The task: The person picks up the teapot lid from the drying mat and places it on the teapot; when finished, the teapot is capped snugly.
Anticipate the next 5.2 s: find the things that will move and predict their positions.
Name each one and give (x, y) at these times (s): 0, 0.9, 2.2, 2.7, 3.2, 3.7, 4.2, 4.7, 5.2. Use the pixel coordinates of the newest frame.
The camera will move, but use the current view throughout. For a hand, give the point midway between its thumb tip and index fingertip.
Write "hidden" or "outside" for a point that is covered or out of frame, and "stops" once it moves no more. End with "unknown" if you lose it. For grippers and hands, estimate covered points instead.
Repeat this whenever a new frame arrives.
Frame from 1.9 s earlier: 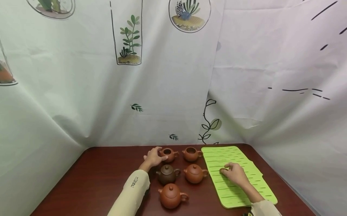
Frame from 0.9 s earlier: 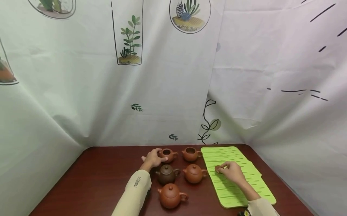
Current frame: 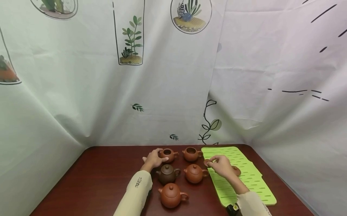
red-brown clay teapot lid: (208, 163) (199, 159) (184, 153) (180, 152) (176, 150) (171, 151) (168, 151) stops
right hand: (206, 164) (197, 162) (182, 155) (178, 153) (173, 152) (169, 152) (167, 151) (165, 151) (164, 153)

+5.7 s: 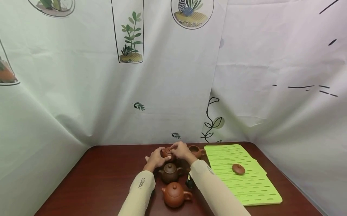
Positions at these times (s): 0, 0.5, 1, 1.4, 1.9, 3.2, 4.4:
left hand: (164, 154) (165, 154) (165, 154) (165, 154) (165, 154) (185, 150) (193, 149)
right hand: (167, 152) (167, 152) (168, 152) (171, 152) (187, 151) (231, 163) (240, 166)

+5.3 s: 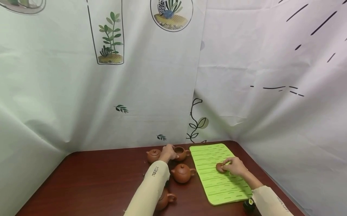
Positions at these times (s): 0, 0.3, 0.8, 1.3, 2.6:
red-brown clay teapot lid: (221, 167) (217, 165) (206, 160) (194, 153) (178, 149)
right hand: (220, 170) (216, 167) (204, 161) (192, 154) (177, 150)

